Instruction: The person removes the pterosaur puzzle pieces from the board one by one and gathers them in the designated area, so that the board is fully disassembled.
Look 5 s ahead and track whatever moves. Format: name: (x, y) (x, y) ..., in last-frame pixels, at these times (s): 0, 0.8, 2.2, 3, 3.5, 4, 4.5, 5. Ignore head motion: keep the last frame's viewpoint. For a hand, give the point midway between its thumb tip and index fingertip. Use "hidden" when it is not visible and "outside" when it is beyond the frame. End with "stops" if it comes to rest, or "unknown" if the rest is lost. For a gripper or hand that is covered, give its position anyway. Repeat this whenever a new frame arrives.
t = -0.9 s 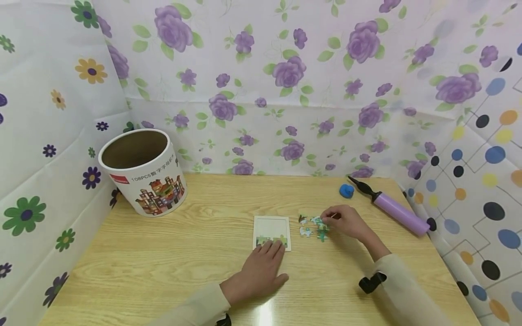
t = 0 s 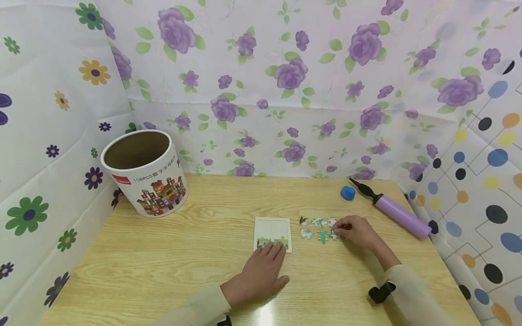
green puzzle piece with dark corner: (263, 242) (263, 242) (262, 244) (263, 243) (274, 238) (295, 236) (306, 244) (308, 247)
right hand: (328, 228) (308, 221) (258, 235) (259, 233) (272, 226) (292, 226) (302, 235) (302, 239)

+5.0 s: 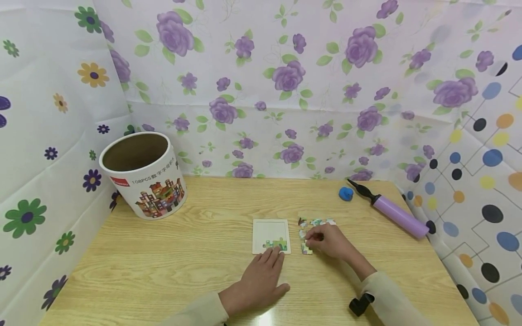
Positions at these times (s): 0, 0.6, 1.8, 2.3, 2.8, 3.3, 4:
green edge puzzle piece: (272, 244) (272, 244) (270, 245) (270, 246) (270, 245) (282, 239) (308, 239)
right hand: (301, 240) (301, 238) (265, 236) (264, 240) (265, 238) (277, 229) (302, 230)

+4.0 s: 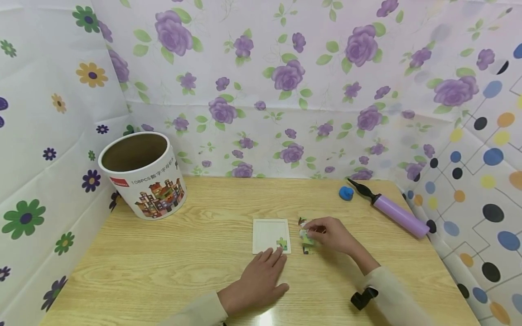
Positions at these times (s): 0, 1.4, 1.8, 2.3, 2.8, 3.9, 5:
green edge puzzle piece: (308, 239) (321, 249) stops
light green corner puzzle piece: (282, 244) (282, 244) (282, 244) (282, 244) (282, 244) (284, 242) (327, 243)
right hand: (302, 230) (316, 243) (313, 238) (288, 232) (277, 234) (280, 233) (321, 233)

